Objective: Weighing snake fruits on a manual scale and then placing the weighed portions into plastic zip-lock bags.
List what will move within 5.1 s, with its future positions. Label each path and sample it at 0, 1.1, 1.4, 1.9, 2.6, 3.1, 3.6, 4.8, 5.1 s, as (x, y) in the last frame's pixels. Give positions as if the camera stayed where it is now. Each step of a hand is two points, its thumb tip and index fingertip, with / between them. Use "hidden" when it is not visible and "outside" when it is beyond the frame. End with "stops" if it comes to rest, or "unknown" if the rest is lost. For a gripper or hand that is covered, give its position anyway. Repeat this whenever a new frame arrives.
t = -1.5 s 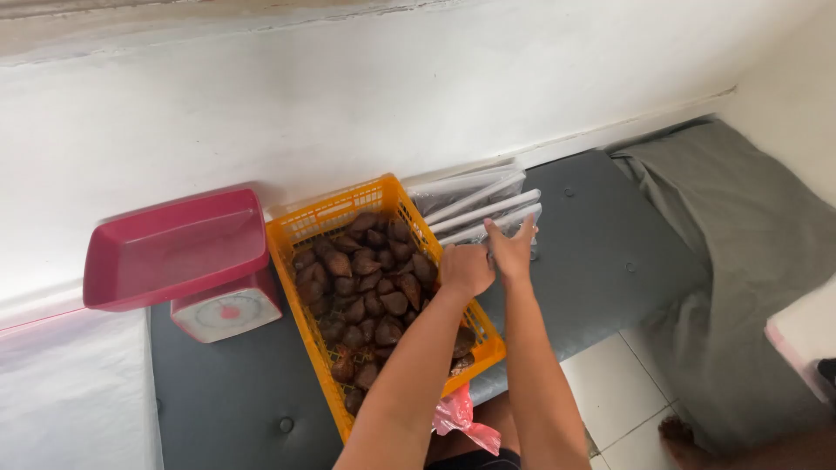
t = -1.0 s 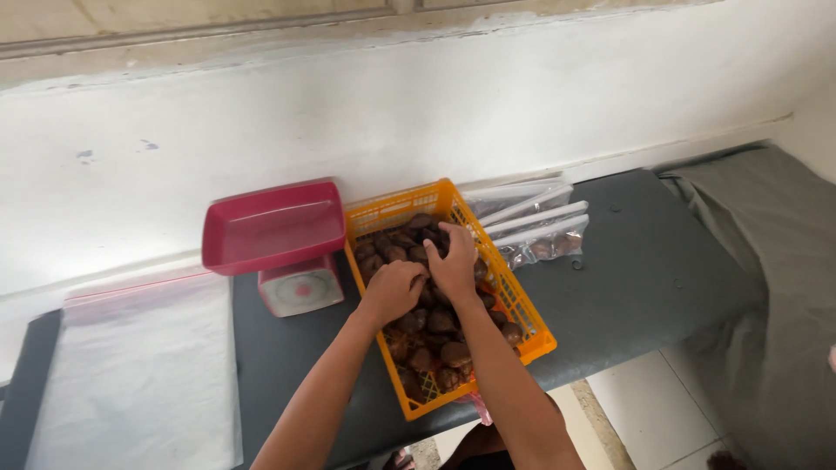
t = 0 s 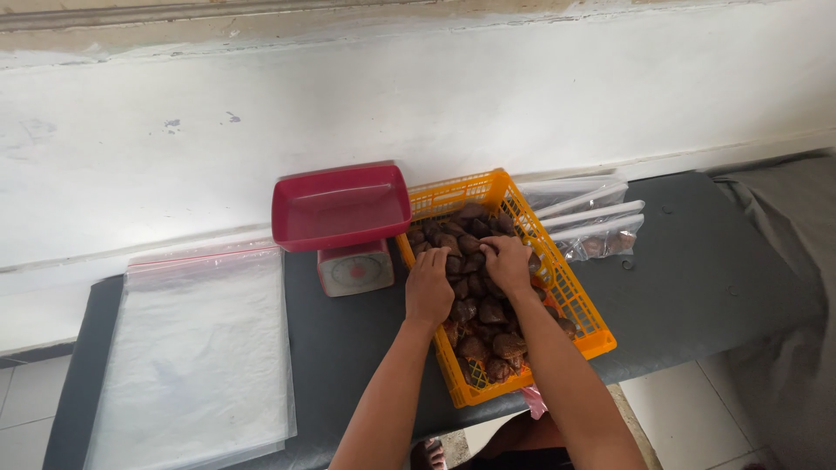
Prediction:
dark brown snake fruit: (445, 244) (373, 215) (317, 203) (326, 210) stops
pointed brown snake fruit: hidden hidden hidden hidden hidden (456, 245) (460, 250) (322, 189) (339, 190)
left hand: (431, 274)/(449, 250) (383, 224)/(368, 202) (320, 212)/(304, 215) (310, 213)/(308, 209) (437, 292)/(446, 283) (446, 283)/(457, 267) (449, 281)/(443, 258) (318, 203)/(316, 173) (329, 199)/(337, 176)
right hand: (481, 246)/(479, 243) (471, 250)/(470, 255) (470, 252)/(470, 256) (469, 254)/(470, 260) (457, 260)/(461, 233) (459, 254)/(458, 245) (477, 245)/(468, 246) (470, 254)/(468, 259) (469, 259)/(465, 256)

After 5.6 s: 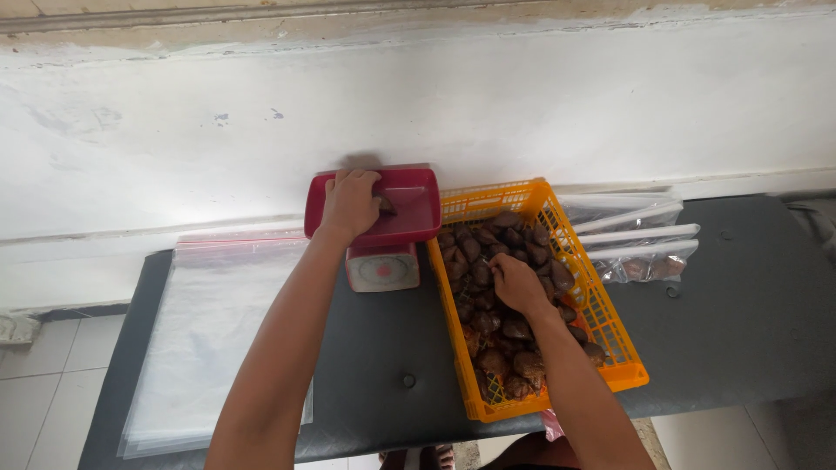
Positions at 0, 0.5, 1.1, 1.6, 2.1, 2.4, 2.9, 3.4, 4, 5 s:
dark glossy snake fruit: hidden hidden hidden hidden (493, 258) (495, 259) (490, 263) (493, 272) (498, 279) (488, 261)
left hand: (375, 198)/(378, 177) (491, 278)/(494, 281) (467, 280)/(482, 278) (462, 284)/(480, 276) (455, 286)/(474, 268) (473, 282)/(475, 273) (477, 282)/(473, 284) (469, 281)/(473, 282) (479, 290)/(484, 270) (485, 271)/(476, 261)
right hand: (495, 271)/(490, 268) (510, 261)/(501, 257) (524, 257)/(517, 250) (496, 284)/(493, 261) (493, 263)/(494, 249) (504, 250)/(493, 254) (501, 253)/(490, 256) (507, 267)/(487, 256) (499, 263)/(486, 261) (525, 239)/(521, 268)

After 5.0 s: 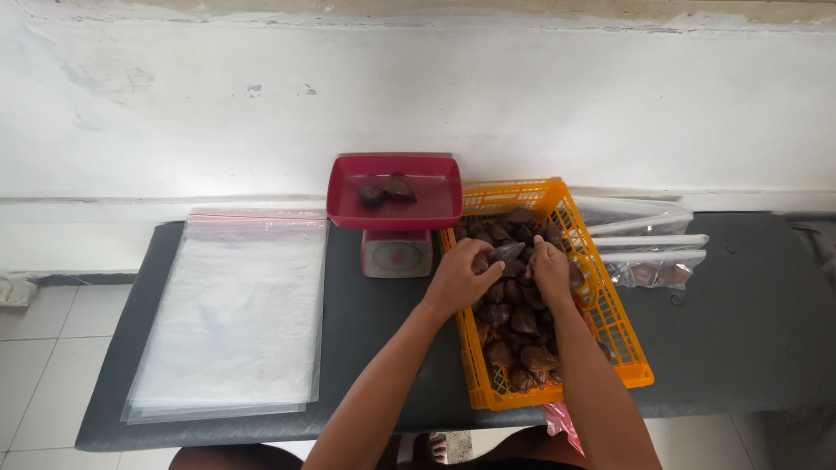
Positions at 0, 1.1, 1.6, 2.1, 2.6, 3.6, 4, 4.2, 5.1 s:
dark glossy snake fruit: (506, 253) (400, 201) stops
brown snake fruit: hidden hidden hidden hidden hidden (505, 242) (505, 242) (506, 243) (453, 189)
left hand: (503, 263)/(493, 253) (395, 205)/(379, 205) (436, 175)/(437, 179) (477, 262)/(494, 252) (467, 268)/(486, 248) (472, 269)/(485, 243) (476, 270)/(483, 236) (477, 269)/(485, 236) (453, 268)/(461, 253)
right hand: (538, 236)/(532, 265) (513, 260)/(512, 256) (520, 254)/(514, 253) (530, 252)/(529, 243) (496, 270)/(494, 241) (514, 254)/(530, 223) (512, 253)/(529, 224) (512, 255)/(530, 225) (454, 205)/(470, 180)

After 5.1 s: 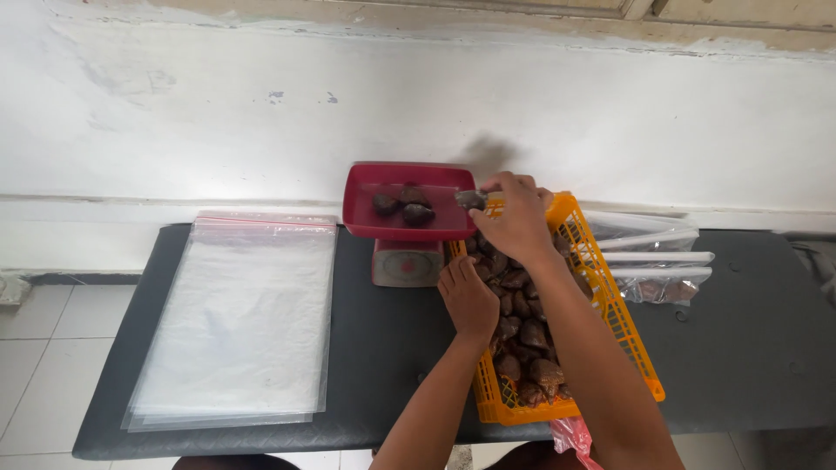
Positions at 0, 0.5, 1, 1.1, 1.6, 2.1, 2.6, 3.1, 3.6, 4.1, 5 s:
brown snake fruit: (470, 200) (444, 205) stops
brown snake fruit: hidden hidden hidden hidden hidden hidden (509, 306) (512, 305) (528, 281) (528, 281) (547, 272)
left hand: (466, 277)/(474, 263) (465, 279)/(474, 264) (466, 278)/(475, 264) (465, 278)/(474, 263) (465, 274)/(473, 263) (465, 274)/(472, 263) (466, 274)/(473, 264) (467, 275)/(473, 266) (503, 291)/(510, 274) (512, 290)/(511, 280) (564, 286)/(542, 257)
right hand: (470, 215)/(487, 191) (451, 195)/(458, 185) (563, 266)/(565, 255) (549, 283)/(553, 270) (513, 286)/(503, 274) (514, 286)/(508, 284) (502, 317)/(498, 302) (518, 320)/(506, 292) (531, 295)/(526, 264) (531, 295)/(523, 265) (558, 283)/(539, 260)

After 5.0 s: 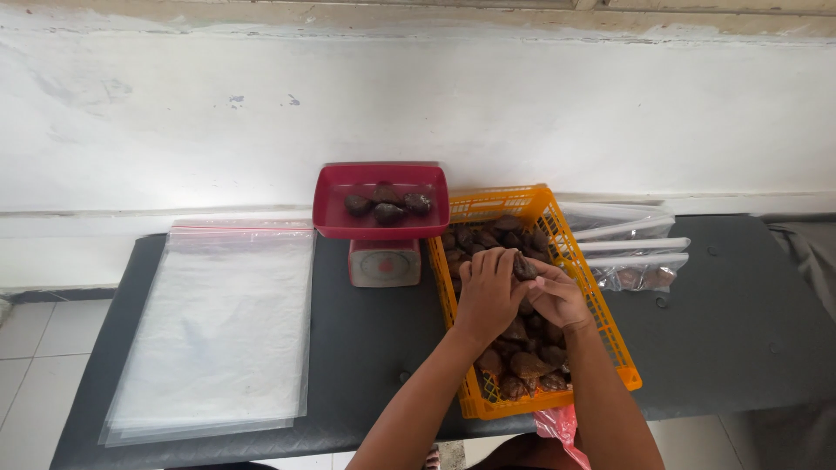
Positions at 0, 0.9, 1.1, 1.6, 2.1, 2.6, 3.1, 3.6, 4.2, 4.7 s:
brown snake fruit: (522, 268) (347, 197) (353, 205) (371, 215) stops
clear zip-lock bag: (223, 322) (223, 322) (223, 322) (223, 322) (223, 322) (223, 322) (215, 325) (86, 412) (214, 353) (241, 347)
left hand: (535, 280)/(513, 252) (354, 208)/(345, 183) (352, 216)/(341, 193) (363, 201)/(353, 194) (294, 397)/(276, 376) (266, 413)/(277, 400) (240, 392)/(246, 388) outside (265, 293)/(237, 257) (292, 417)/(297, 410)
right hand: (534, 278)/(514, 255) (529, 259)/(515, 250) (526, 262)/(513, 252) (525, 262)/(514, 253) (547, 251)/(543, 252) (544, 250)/(543, 246) (361, 322)/(355, 317) (272, 354)/(274, 356) (323, 372)/(322, 381) (319, 370)/(343, 343)

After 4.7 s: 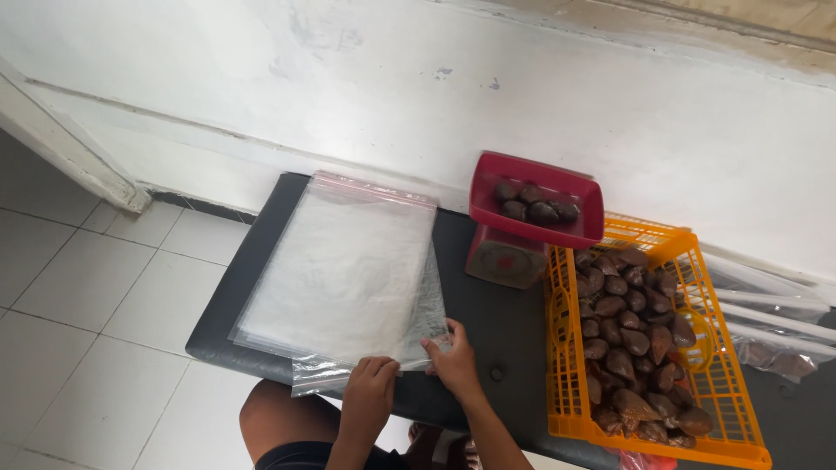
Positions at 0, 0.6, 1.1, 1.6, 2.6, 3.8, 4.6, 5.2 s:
clear zip-lock bag: (363, 294) (360, 290) (361, 281) (357, 278) (359, 290) (379, 296) (388, 293) (384, 289)
left hand: (394, 372)/(399, 367) (392, 361)/(394, 359) (302, 360)/(312, 350) (285, 368)/(298, 348) (313, 362)/(313, 358) (304, 355)/(306, 345) (312, 366)/(321, 342) (307, 347)/(302, 351)
right hand: (424, 337)/(445, 320) (418, 354)/(410, 354) (452, 336)/(441, 334) (447, 334)/(440, 327) (441, 319)/(440, 316) (459, 322)/(460, 309) (469, 315)/(475, 307) (466, 322)/(470, 325)

